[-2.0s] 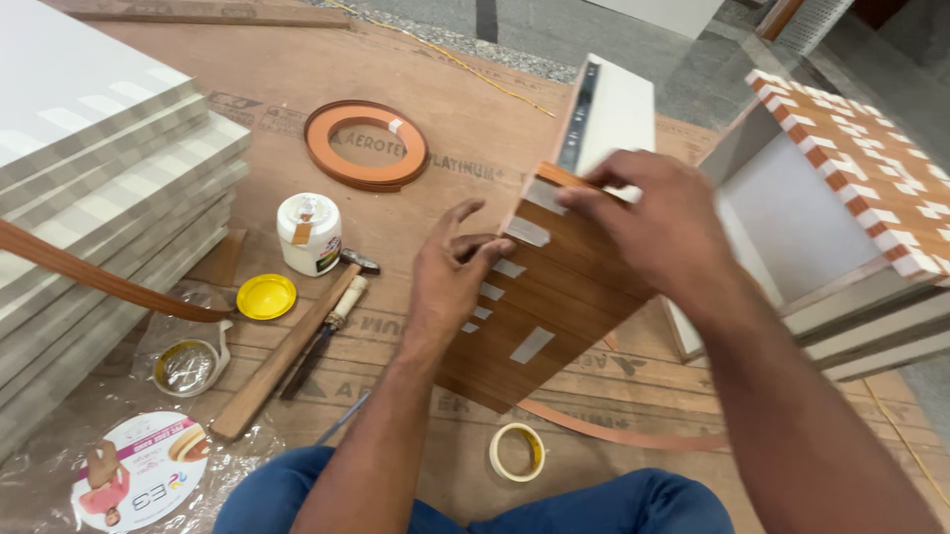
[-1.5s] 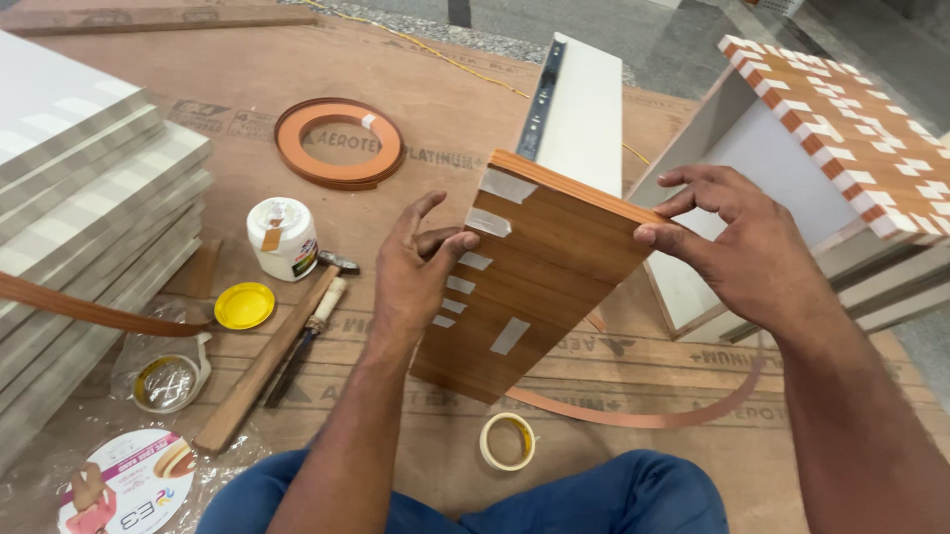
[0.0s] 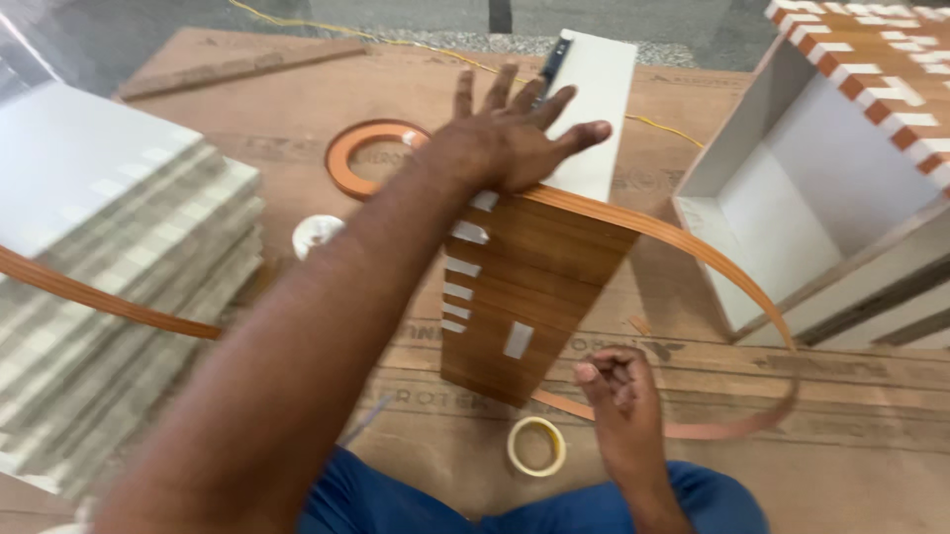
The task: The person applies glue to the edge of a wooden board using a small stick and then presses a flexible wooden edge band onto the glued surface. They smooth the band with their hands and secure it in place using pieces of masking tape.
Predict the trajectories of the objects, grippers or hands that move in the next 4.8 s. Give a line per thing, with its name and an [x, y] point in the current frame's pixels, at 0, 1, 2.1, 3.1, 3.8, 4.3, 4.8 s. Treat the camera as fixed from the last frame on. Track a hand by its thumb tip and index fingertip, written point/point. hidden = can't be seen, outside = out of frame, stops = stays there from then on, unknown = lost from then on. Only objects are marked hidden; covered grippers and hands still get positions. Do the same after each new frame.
masking tape roll: [536, 446] [536, 446] [516, 445] [486, 372] [458, 321] [459, 289] [462, 290]
long wood-grain edge band strip: [750, 289] [622, 261] stops
white drawer with wood-grain front: [542, 252] [542, 252] [535, 263] [471, 285] stops
left hand: [601, 127]/[567, 73] [615, 502]/[590, 441] [522, 466]/[513, 455] [504, 441]/[485, 402] [467, 304]/[488, 336] [457, 268]/[488, 298] [466, 268]/[493, 300]
right hand: [585, 369]/[596, 359] [645, 464]/[581, 416] [541, 336]/[550, 312] [503, 328]/[494, 314] [492, 186]/[515, 196] [471, 180]/[484, 175] [482, 185]/[494, 183]

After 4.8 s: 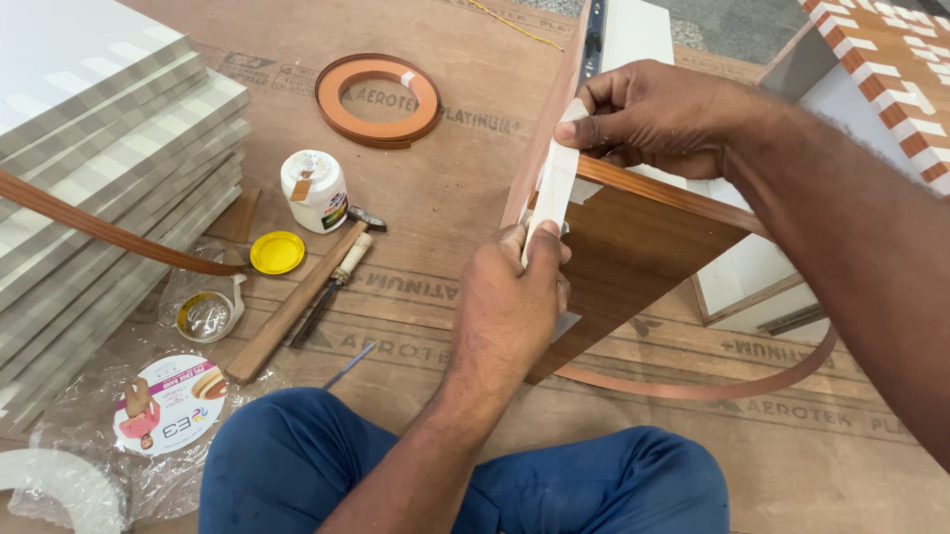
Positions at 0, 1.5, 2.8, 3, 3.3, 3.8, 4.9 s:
masking tape roll: [531, 245] [541, 244] [531, 243] [531, 242] [530, 237] [573, 331] [446, 187]
white drawer with wood-grain front: [631, 223] [631, 223] [631, 223] [631, 223] [631, 223] [601, 265] [595, 254]
left hand: [552, 223]/[568, 260] [562, 224]/[572, 262] [557, 220]/[559, 272] [555, 216]/[558, 271] [547, 207]/[558, 248] [563, 301]/[571, 338] [494, 226]/[462, 162]
right hand: [562, 137]/[567, 136] [572, 128]/[577, 131] [561, 145]/[562, 150] [555, 184]/[575, 169] [544, 198]/[569, 160] [538, 207]/[586, 146] [567, 217]/[598, 166]

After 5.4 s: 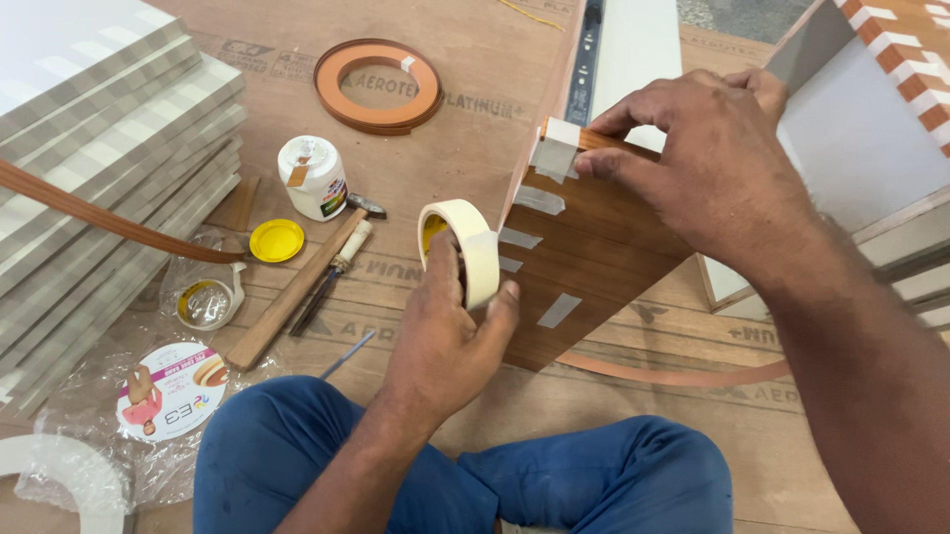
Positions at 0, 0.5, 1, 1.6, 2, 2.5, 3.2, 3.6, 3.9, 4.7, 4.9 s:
masking tape roll: [459, 254] [610, 271] [577, 232] [564, 246] [563, 241] [572, 339] [617, 354] [614, 351] [612, 319] [703, 268] [662, 253]
white drawer with wood-grain front: [597, 215] [633, 200] [633, 200] [633, 200] [633, 200] [617, 224] [653, 227] [688, 224] [674, 220] stops
left hand: [506, 290]/[476, 236] [640, 292]/[622, 299] [600, 223]/[599, 255] [582, 222]/[591, 273] [585, 217]/[594, 267] [586, 257]/[595, 299] [613, 327]/[623, 372] [616, 321]/[625, 362] [649, 349]/[642, 324] [718, 280]/[708, 296] [680, 244]/[682, 292]
right hand: [584, 166]/[603, 133] [647, 202]/[637, 207] [616, 119]/[632, 118] [588, 158]/[608, 166] [588, 179]/[620, 164] [571, 201]/[621, 160] [585, 205]/[619, 165] [643, 201]/[667, 177] [667, 194]/[677, 173] [717, 186]/[727, 197] [707, 121]/[701, 144]

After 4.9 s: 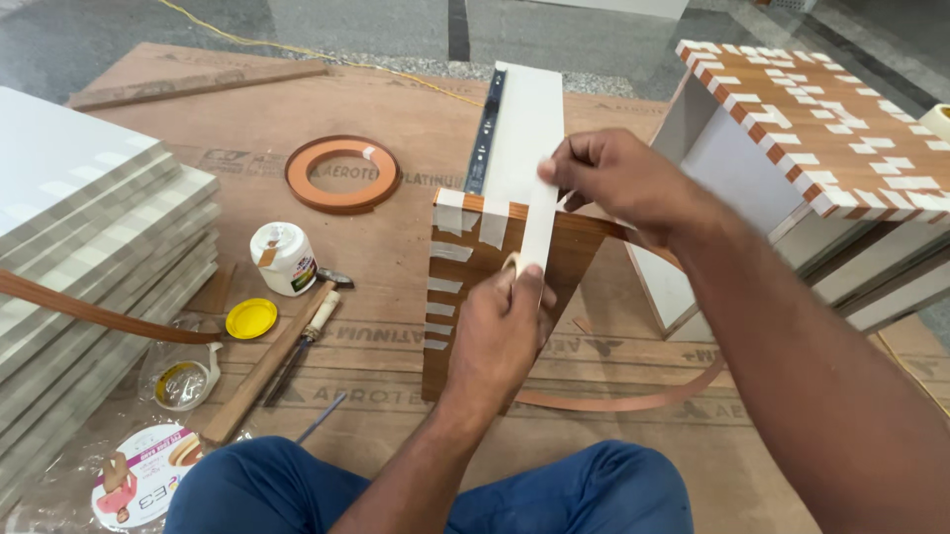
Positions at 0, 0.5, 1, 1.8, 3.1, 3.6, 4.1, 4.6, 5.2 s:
masking tape roll: [520, 277] [530, 263] [530, 277] [519, 308] [443, 432] stops
long wood-grain edge band strip: [668, 257] [668, 257] [668, 257] [668, 257] [668, 257] [677, 363] [693, 347] [680, 321] [696, 282]
left hand: [535, 268]/[550, 308] [539, 257]/[556, 301] [532, 256]/[540, 306] [527, 253]/[543, 301] [485, 248]/[467, 204] [518, 222]/[511, 188] [573, 221]/[577, 211] [583, 218]/[586, 212] [579, 213]/[583, 207]
right hand: [540, 171]/[547, 187] [538, 186]/[553, 183] [541, 208]/[550, 210] [522, 248]/[550, 214] [529, 233]/[540, 212] [562, 238]/[574, 215] [605, 234]/[601, 212] [611, 229]/[606, 213] [606, 229]/[607, 216]

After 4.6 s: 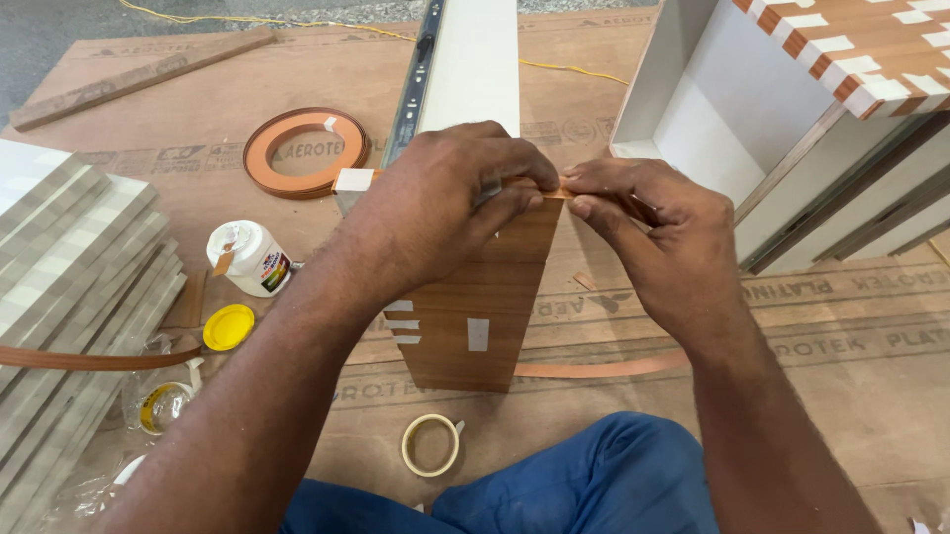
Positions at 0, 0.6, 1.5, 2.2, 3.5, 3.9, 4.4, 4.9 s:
long wood-grain edge band strip: [661, 362] [684, 300] [583, 190] [563, 158] [543, 148] [533, 146] [518, 141] [539, 170]
left hand: [537, 196]/[543, 185] [532, 190]/[536, 181] [538, 189]/[531, 158] [541, 183]/[531, 151] [534, 199]/[533, 143] [538, 206]/[533, 145] [544, 212]/[535, 152] [541, 217]/[533, 148]
right hand: [578, 203]/[570, 181] [574, 202]/[573, 185] [607, 202]/[599, 167] [582, 182]/[581, 156] [583, 183]/[581, 156] [572, 182]/[568, 159] [583, 184]/[553, 154] [596, 194]/[584, 160]

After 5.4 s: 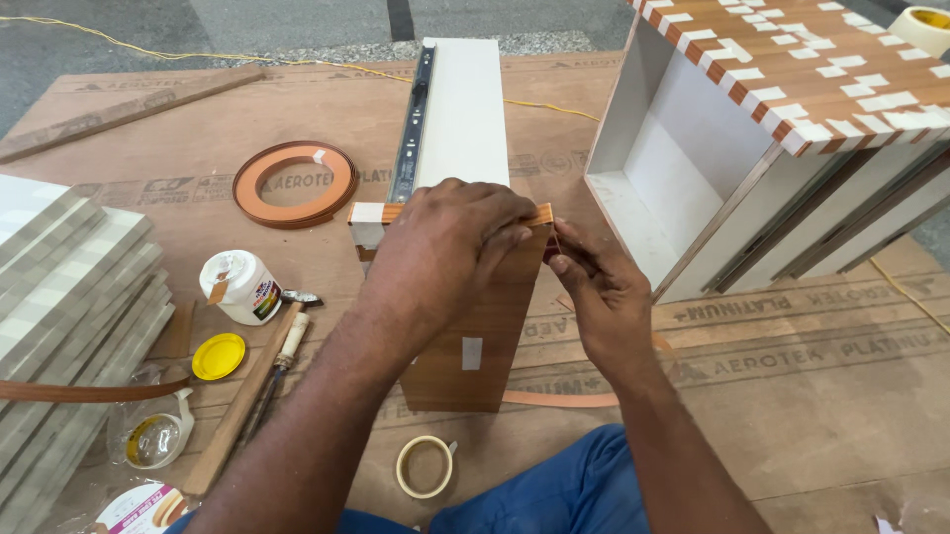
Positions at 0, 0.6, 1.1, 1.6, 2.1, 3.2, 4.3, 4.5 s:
masking tape roll: [425, 467] [425, 467] [432, 458] [456, 419] [518, 416] [516, 294] [517, 300] [511, 300]
long wood-grain edge band strip: [552, 237] [656, 351] [574, 395] [569, 310] stops
left hand: [526, 228]/[526, 215] [547, 220]/[549, 206] [453, 470]/[442, 439] [457, 443]/[452, 432] [529, 486]/[525, 444] [524, 271]/[549, 300] [528, 278]/[543, 312] [527, 278]/[544, 310]
right hand: [556, 263]/[554, 226] [546, 278]/[549, 242] [537, 242]/[531, 206] [606, 266]/[609, 252] [548, 364]/[544, 362] [517, 178]/[533, 175] [544, 183]/[526, 206] [514, 230]/[522, 217]

